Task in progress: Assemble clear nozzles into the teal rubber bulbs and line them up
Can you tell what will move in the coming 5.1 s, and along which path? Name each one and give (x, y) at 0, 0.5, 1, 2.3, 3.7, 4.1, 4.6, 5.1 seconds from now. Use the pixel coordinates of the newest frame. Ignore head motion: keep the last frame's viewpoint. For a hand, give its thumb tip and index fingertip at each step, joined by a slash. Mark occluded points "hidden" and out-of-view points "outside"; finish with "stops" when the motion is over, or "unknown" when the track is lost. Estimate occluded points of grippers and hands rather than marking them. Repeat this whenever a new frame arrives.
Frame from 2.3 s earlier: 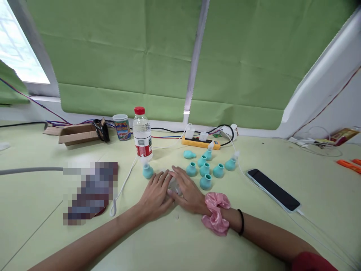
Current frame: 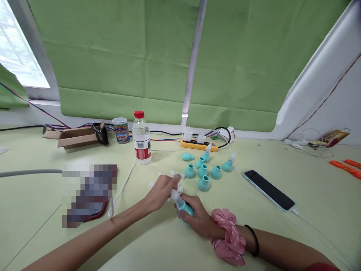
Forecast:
teal rubber bulb: (186, 212) (188, 218) (189, 196) (188, 190) (186, 193) (186, 194) stops
clear plastic nozzle: (178, 199) (179, 208) (177, 191) (179, 181) (175, 189) (175, 190) (172, 195) (175, 193)
left hand: (177, 176)/(170, 194) (183, 181)/(170, 199) (174, 178)/(171, 177) (170, 183)/(175, 186) (171, 184)/(168, 189) (171, 180)/(170, 185) (165, 175)/(164, 179) (181, 183)/(174, 190)
right hand: (180, 211)/(182, 214) (181, 220)/(180, 221) (179, 198)/(179, 192) (182, 190)/(180, 181) (178, 195)/(176, 191) (178, 193)/(177, 194) (177, 199)/(177, 196) (177, 200)/(178, 193)

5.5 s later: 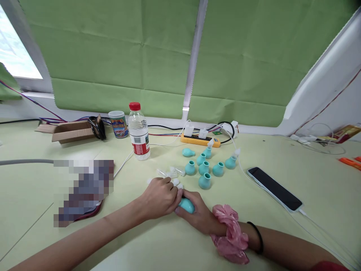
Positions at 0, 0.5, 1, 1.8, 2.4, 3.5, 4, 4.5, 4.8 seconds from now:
teal rubber bulb: (187, 205) (185, 212) (184, 212) (185, 195) (194, 180) (191, 179) stops
teal rubber bulb: (208, 152) (208, 152) (208, 152) (208, 152) (208, 152) (207, 152) (220, 140) (184, 204) (187, 206)
clear plastic nozzle: (211, 143) (211, 143) (211, 143) (211, 143) (211, 143) (212, 143) (241, 129) (172, 186) (173, 187)
left hand: (182, 191)/(171, 199) (182, 194)/(171, 204) (187, 194)/(171, 209) (171, 177)/(173, 169) (171, 184)/(175, 177) (179, 190)/(182, 170) (172, 177)/(173, 165) (166, 176)/(175, 173) (171, 172)/(172, 183)
right hand: (175, 208)/(179, 208) (173, 214)/(180, 214) (173, 217)/(174, 218) (183, 195)/(181, 191) (191, 174)/(191, 172) (207, 153)/(205, 148) (220, 145)/(227, 131) (189, 212)/(174, 201) (183, 209)/(174, 201)

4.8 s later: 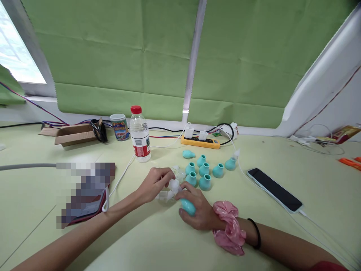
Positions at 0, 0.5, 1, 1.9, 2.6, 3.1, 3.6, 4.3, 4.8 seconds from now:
teal rubber bulb: (188, 206) (188, 210) (188, 206) (189, 204) (190, 198) (189, 199) (189, 201) (190, 200) (190, 198)
clear plastic nozzle: (174, 187) (174, 192) (175, 190) (184, 185) (186, 181) stops
left hand: (172, 173)/(172, 184) (179, 177)/(168, 194) (173, 170)/(167, 180) (184, 186)/(180, 195) (183, 186)/(186, 188) (182, 189)/(185, 190) (181, 189)/(182, 190) (184, 186)/(184, 184) (181, 190)/(184, 191)
right hand: (184, 209)/(175, 202) (181, 211)/(174, 206) (181, 208)/(177, 202) (186, 194)/(187, 187) (187, 192)/(188, 184) (187, 193)/(187, 185) stops

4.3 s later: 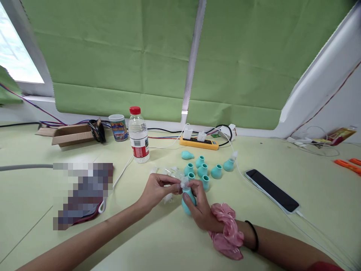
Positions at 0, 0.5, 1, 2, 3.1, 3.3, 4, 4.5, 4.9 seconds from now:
teal rubber bulb: (188, 201) (188, 199) (189, 202) (184, 209) (191, 198) (217, 150) (211, 158) stops
left hand: (183, 187)/(183, 185) (180, 191)/(183, 192) (169, 174)/(169, 176) (184, 193)/(169, 206) (173, 184)/(174, 170) (172, 185)/(177, 169) (172, 184)/(173, 170) (176, 190)/(176, 173) (175, 187)/(178, 170)
right hand: (186, 194)/(186, 187) (185, 196)/(186, 188) (186, 197)/(188, 190) (176, 211)/(174, 208) (184, 202)/(178, 194) (209, 151)/(208, 147) (213, 154)/(213, 153) (228, 151)/(228, 147) (230, 155)/(227, 152)

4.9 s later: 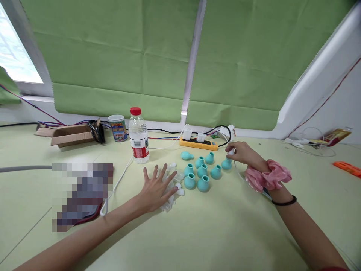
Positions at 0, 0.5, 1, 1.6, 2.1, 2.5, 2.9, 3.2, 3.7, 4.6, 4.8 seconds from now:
teal rubber bulb: (227, 163) (223, 162) (231, 160) (186, 205) (167, 225) (164, 211) (163, 203) (164, 205) (171, 212) (177, 215) (178, 215)
clear plastic nozzle: (231, 153) (231, 148) (233, 147) (194, 193) (178, 211) (170, 194) (166, 190) (164, 192) (169, 197) stops
left hand: (175, 187)/(178, 171) (193, 155)/(192, 151) (190, 152)/(188, 149) (197, 201)/(198, 199) (179, 214)/(177, 233) (165, 195)/(165, 190) (165, 194)/(163, 194) (164, 198)/(163, 192) (168, 205)/(166, 203) (164, 205)/(167, 212) (164, 203)/(168, 211)
right hand: (229, 156)/(227, 153) (229, 150)/(227, 148) (229, 149)/(228, 147) (189, 196)/(191, 191) (181, 191)/(189, 213) (176, 198)/(174, 195) (179, 193)/(178, 190) (174, 207)/(174, 197) (172, 211)/(170, 203) (175, 212)/(176, 207) (175, 211)/(177, 207)

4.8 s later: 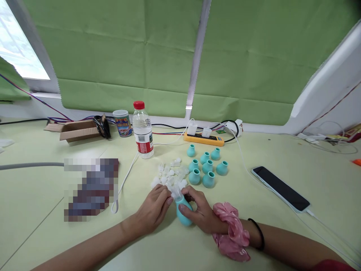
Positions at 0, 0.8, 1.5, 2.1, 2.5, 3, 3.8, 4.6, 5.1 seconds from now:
teal rubber bulb: (184, 212) (183, 206) (183, 206) (186, 207) (182, 211) (182, 221) (206, 196) (225, 187) (227, 182)
left hand: (169, 199)/(173, 206) (171, 196)/(175, 194) (171, 194)/(173, 195) (165, 184)/(165, 187) (162, 183)/(168, 181) (175, 207)/(165, 221) (170, 189)/(173, 181) (171, 191)/(172, 176) (170, 191)/(172, 175)
right hand: (180, 206)/(182, 203) (179, 199)/(183, 199) (178, 200)/(182, 198) (182, 202)/(183, 200) (177, 210)/(178, 202) (173, 230)/(175, 223) (199, 204)/(196, 197) (234, 185)/(226, 181) (232, 180)/(224, 176)

